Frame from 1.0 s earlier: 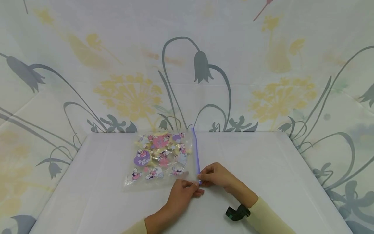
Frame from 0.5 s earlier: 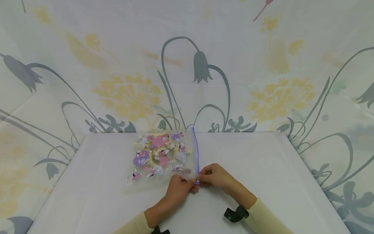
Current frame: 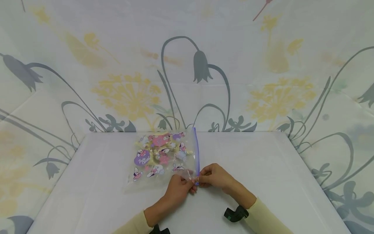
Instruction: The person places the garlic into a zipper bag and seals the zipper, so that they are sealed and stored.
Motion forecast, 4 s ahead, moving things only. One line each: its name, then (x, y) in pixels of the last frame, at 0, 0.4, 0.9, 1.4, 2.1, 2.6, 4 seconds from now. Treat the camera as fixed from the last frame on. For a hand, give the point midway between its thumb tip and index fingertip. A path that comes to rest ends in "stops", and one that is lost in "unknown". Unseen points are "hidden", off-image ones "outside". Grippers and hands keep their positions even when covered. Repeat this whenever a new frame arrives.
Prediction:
clear zipper bag with cartoon print and purple zipper, containing garlic: (164, 159) (164, 159) (163, 158) (164, 158) (164, 158) (168, 157) (174, 155)
left hand: (196, 178) (199, 181) (199, 180) (198, 181) (198, 181) (200, 183) (202, 190)
right hand: (199, 180) (200, 180) (200, 182) (199, 171) (200, 154) (204, 142) (208, 131)

